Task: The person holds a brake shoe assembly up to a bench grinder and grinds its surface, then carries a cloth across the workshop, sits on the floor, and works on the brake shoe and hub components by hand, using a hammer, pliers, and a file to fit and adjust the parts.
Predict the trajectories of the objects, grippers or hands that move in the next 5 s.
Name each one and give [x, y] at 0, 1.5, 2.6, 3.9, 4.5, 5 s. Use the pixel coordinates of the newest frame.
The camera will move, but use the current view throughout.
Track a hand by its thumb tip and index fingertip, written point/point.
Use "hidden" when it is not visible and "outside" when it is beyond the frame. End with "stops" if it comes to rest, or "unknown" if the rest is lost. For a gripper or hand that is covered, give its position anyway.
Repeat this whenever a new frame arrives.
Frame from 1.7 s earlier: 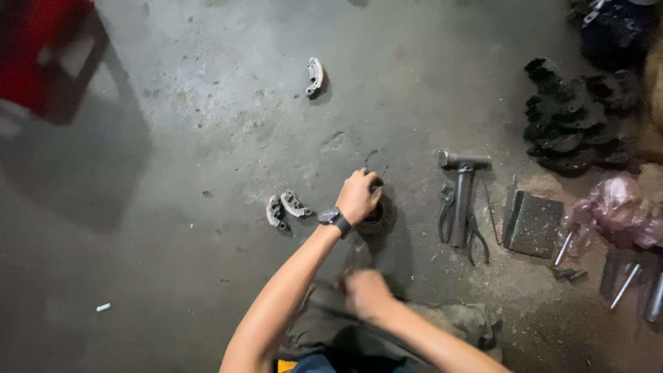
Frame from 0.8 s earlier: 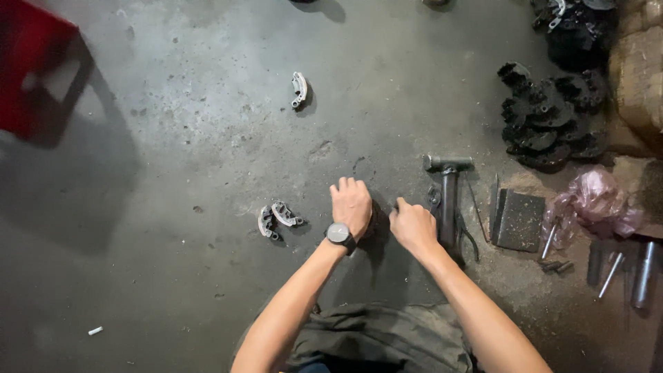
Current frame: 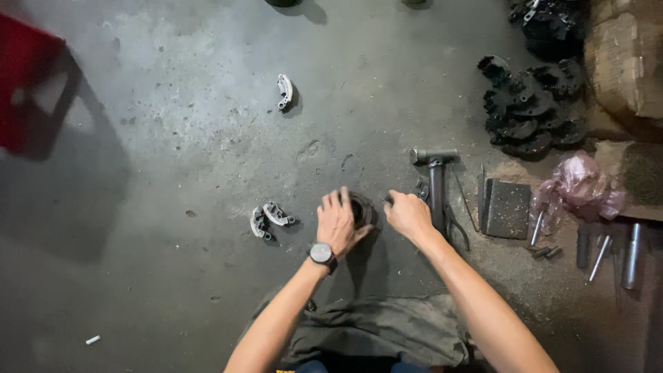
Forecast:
black-handled pry tool: [390, 199] [363, 198] hidden [378, 190] [380, 201] [378, 198]
left hand: [366, 234]/[350, 188] [351, 201]/[350, 192] [354, 206]/[348, 196] [321, 170]/[321, 164] [366, 235]/[353, 186] [357, 232]/[337, 187]
right hand: [388, 205]/[392, 195] [365, 205]/[362, 201] [377, 197]/[378, 195] [380, 197]/[380, 186] [380, 204]/[383, 193] [370, 207]/[367, 195]

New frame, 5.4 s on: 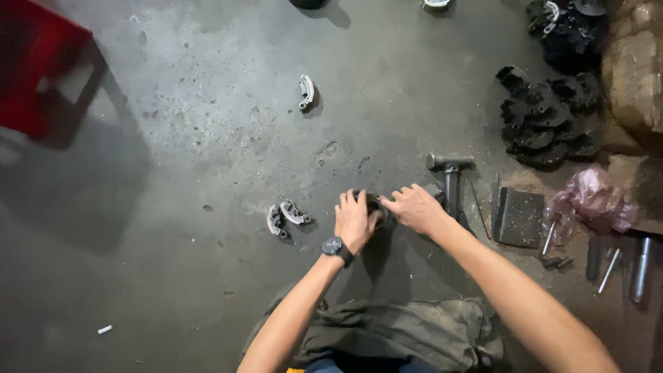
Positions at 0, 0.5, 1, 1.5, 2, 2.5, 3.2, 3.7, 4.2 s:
metal hammer: [452, 189] [452, 189] [452, 189] [452, 189] [452, 189] [452, 189] [452, 189] [452, 189] [452, 168]
left hand: [379, 218]/[360, 189] [371, 199]/[366, 191] [367, 204]/[373, 195] [372, 205]/[372, 198] [373, 199]/[371, 193] [368, 199]/[371, 187] [354, 170]/[352, 166] [317, 170]/[318, 165] [380, 237]/[356, 188]
right hand: [396, 211]/[384, 197] [385, 203]/[386, 202] [396, 193]/[400, 193] [396, 198]/[399, 193] [395, 198]/[399, 194] [395, 197]/[398, 191] [395, 198]/[400, 196] [469, 181]/[484, 174] [446, 188]/[463, 177]

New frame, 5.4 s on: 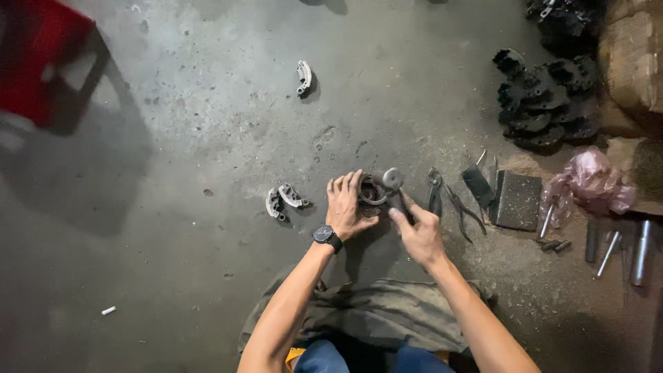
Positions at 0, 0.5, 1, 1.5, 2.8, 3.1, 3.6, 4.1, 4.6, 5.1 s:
metal hammer: [398, 199] [401, 187] [400, 188] [402, 189] [399, 195] [410, 185] [409, 188] [397, 196] [377, 205] [382, 205]
metal ring with three lugs: [371, 191] [375, 196] [347, 164] [320, 152] stops
thin dark metal ring: hidden hidden hidden hidden hidden [371, 192] [317, 151] stops
left hand: [377, 218]/[359, 170] [367, 185]/[367, 176] [335, 162]/[334, 154] [321, 159]/[310, 145] [373, 221]/[357, 171] [375, 187]/[363, 166] [302, 145]/[299, 142] [375, 221]/[351, 175] stops
right hand: [393, 212]/[399, 189] [399, 200]/[407, 182] [397, 202]/[405, 183] [399, 203]/[406, 185] [395, 209]/[403, 186] [407, 201]/[415, 180] [407, 203]/[414, 183] [392, 213]/[396, 190] [382, 222]/[383, 197] [383, 221]/[385, 197]

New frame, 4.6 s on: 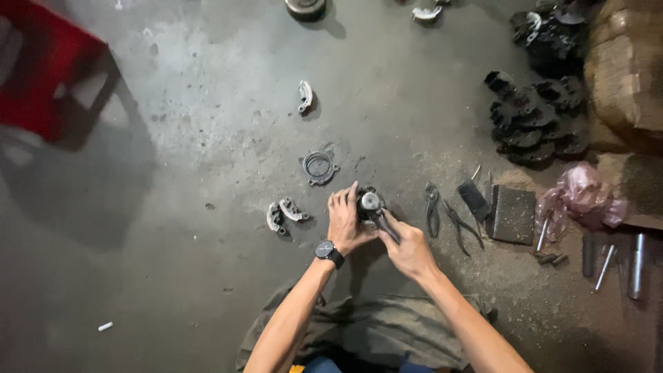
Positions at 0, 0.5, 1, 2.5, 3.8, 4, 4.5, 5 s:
metal hammer: [378, 216] [383, 216] [385, 212] [422, 162] stops
dark worn curved shoe: hidden hidden hidden hidden [361, 206] [360, 208] [333, 196] [330, 196]
dark worn curved shoe: hidden hidden hidden hidden [378, 204] [375, 206] [376, 200] [357, 189]
left hand: [380, 232]/[354, 183] [381, 232]/[356, 182] [381, 227]/[363, 168] [357, 218]/[360, 214] [357, 209]/[361, 201] [356, 216]/[360, 208] [337, 206]/[334, 190] [354, 198]/[356, 191]
right hand: [383, 232]/[384, 207] [384, 232]/[386, 208] [387, 228]/[393, 204] [394, 197]/[408, 191] [372, 218]/[367, 208] [370, 214]/[369, 205] [374, 210]/[380, 197] [375, 198]/[373, 195]

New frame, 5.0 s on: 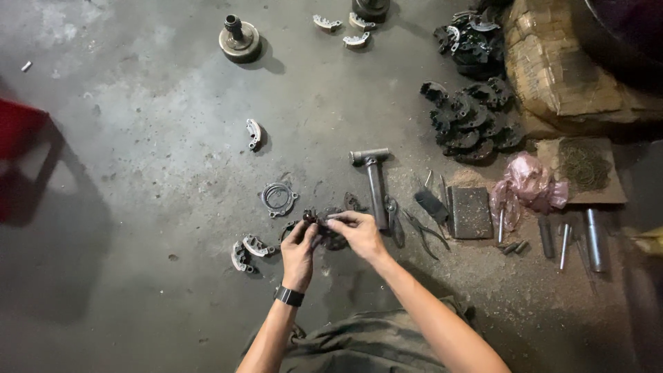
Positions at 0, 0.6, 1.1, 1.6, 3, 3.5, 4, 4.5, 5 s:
thin metal pick: hidden hidden hidden hidden [402, 173] [330, 208] [375, 215] [347, 190] [342, 185]
dark worn curved shoe: [314, 219] [313, 222] [327, 225] [299, 230] [301, 236] [299, 217] [300, 222] [248, 208] [243, 209]
left hand: [312, 228]/[314, 219] [313, 229]/[314, 224] [326, 238]/[328, 232] [309, 238]/[307, 225] [303, 241]/[305, 230] [298, 218]/[302, 203] [306, 224]/[304, 211] [257, 214]/[251, 203] [285, 234]/[278, 227]
right hand: [333, 224]/[331, 221] [328, 235]/[326, 227] [337, 228]/[334, 230] [349, 203]/[345, 196] [402, 180]/[412, 178] [335, 210]/[331, 205] [314, 230]/[326, 219] [341, 194]/[352, 190] [349, 186]/[348, 182]

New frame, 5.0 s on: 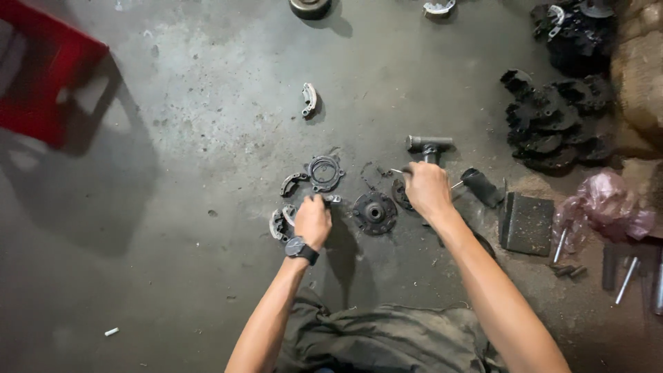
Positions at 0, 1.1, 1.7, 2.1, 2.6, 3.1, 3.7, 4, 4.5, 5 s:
thin metal pick: [398, 172] hidden [400, 184] [390, 192] [375, 204] [438, 220] [454, 190] [460, 178] hidden hidden
dark worn curved shoe: [400, 194] [389, 186] [343, 195] [366, 197] [351, 196] [365, 207] [289, 194] [281, 183] [296, 195] [408, 173]
dark worn curved shoe: [324, 200] [307, 188] [294, 185] [294, 185] [294, 185] [294, 185] [294, 185] [292, 178] [303, 197] [432, 174]
dark worn curved shoe: [293, 182] [293, 182] [293, 182] [293, 182] [293, 182] [293, 182] [293, 182] [290, 172] [302, 187] [441, 162]
left hand: [325, 210]/[319, 203] [318, 194]/[313, 182] [351, 196]/[344, 186] [360, 198]/[368, 193] [353, 204]/[357, 187] [359, 216]/[361, 198] [300, 199]/[291, 184] [284, 186]/[274, 175] [302, 200]/[302, 188] [402, 190]/[421, 154]
right hand: [406, 174]/[405, 170] [374, 191]/[389, 192] [394, 195]/[412, 195] [388, 213]/[388, 196] [386, 211]/[384, 202] [372, 225]/[385, 217] [432, 182]/[431, 176] [455, 183]/[462, 174] [361, 201]/[365, 181] [418, 191]/[420, 163]

